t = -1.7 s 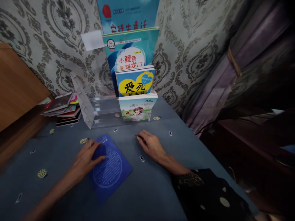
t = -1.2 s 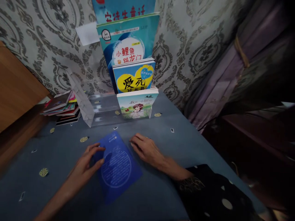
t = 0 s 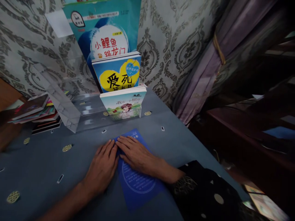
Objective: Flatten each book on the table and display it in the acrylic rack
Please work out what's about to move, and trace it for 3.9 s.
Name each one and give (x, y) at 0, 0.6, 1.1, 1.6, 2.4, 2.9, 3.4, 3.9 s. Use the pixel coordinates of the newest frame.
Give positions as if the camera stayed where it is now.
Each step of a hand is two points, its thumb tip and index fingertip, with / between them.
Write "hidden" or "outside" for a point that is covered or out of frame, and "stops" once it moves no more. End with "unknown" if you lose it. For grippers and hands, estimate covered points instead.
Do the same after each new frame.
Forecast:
left hand: (117, 156)/(119, 146) (120, 152)/(123, 143) (127, 152)/(129, 139) (147, 169)/(151, 149) (130, 163)/(133, 145) (120, 185)/(128, 166) outside/(143, 208) outside/(143, 213)
right hand: (120, 155)/(114, 143) (126, 148)/(125, 134) (138, 138)/(132, 127) (138, 137)/(132, 128) (138, 140)/(132, 130) (137, 143)/(131, 130) (135, 146)/(130, 135) (138, 189)/(132, 166)

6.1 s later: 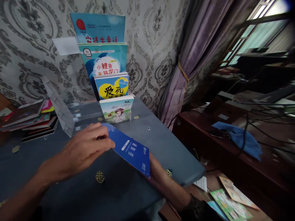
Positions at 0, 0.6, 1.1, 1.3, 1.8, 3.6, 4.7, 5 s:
blue notice booklet: (127, 148) (118, 151) (116, 156) (119, 159) (119, 159) (117, 106) (117, 109) (117, 110)
left hand: (109, 143)/(114, 147) (109, 165)/(112, 166) (123, 134)/(127, 127) (116, 133)/(117, 126) (110, 147)/(113, 137) (104, 107)/(104, 110) (104, 114)/(104, 115) (104, 114)/(104, 115)

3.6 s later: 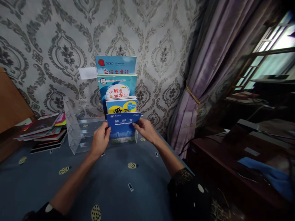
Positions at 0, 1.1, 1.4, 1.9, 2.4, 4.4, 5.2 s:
dark illustrated paperback novel: (41, 125) (41, 125) (41, 125) (41, 125) (41, 125) (30, 176) (38, 190)
left hand: (110, 128)/(110, 130) (110, 133)/(109, 134) (110, 133)/(109, 134) (106, 140)/(106, 140) (71, 146)/(75, 146) (24, 166)/(31, 162) (46, 167)/(49, 158)

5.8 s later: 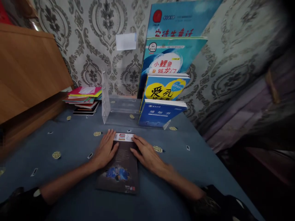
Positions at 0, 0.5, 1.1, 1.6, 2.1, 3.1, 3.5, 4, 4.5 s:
dark illustrated paperback novel: (120, 162) (128, 162) (129, 161) (128, 161) (125, 161) (128, 160) stops
left hand: (116, 142)/(116, 132) (118, 145)/(120, 137) (137, 147)/(142, 139) (137, 147)/(143, 141) (112, 138)/(120, 135) (130, 145)/(134, 138) (137, 144)/(143, 139) (137, 145)/(143, 142) (130, 141)/(134, 139)
right hand: (132, 149)/(129, 138) (142, 150)/(138, 142) (142, 150)/(137, 142) (142, 151)/(137, 142) (139, 144)/(136, 138) (144, 142)/(140, 132) (146, 142)/(142, 130) (146, 142)/(142, 134) (145, 143)/(140, 136)

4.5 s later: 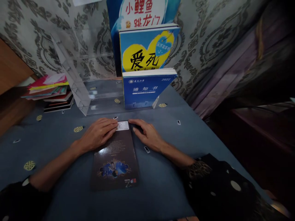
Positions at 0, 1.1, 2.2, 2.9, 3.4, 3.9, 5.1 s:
dark illustrated paperback novel: (114, 155) (114, 157) (113, 158) (110, 166) (107, 166) (107, 164) outside
left hand: (115, 130)/(121, 126) (127, 131)/(132, 127) (128, 166)/(135, 157) (128, 209)/(138, 191) (114, 217)/(126, 197) outside/(100, 203) outside
right hand: (134, 128)/(127, 121) (135, 131)/(126, 123) (141, 163)/(130, 154) (150, 212)/(132, 198) (146, 210)/(127, 203) (135, 190)/(124, 176) (146, 180)/(132, 166)

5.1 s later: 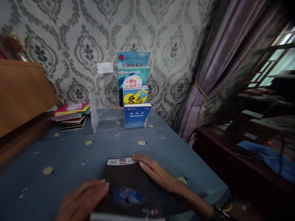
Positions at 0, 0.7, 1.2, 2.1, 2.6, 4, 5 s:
dark illustrated paperback novel: (126, 187) (121, 152) (122, 153) (122, 155) (122, 154) (121, 152) (121, 152)
left hand: (95, 206)/(106, 190) (109, 137)/(108, 135) (110, 140)/(112, 136) (125, 136)/(131, 133) (127, 135)/(133, 132) (127, 148)/(135, 145) (127, 176)/(138, 171)
right hand: (140, 164)/(131, 159) (135, 150)/(132, 143) (130, 141)/(127, 137) (132, 139)/(127, 136) (132, 138)/(127, 136) (137, 150)/(131, 149) (144, 176)/(133, 173)

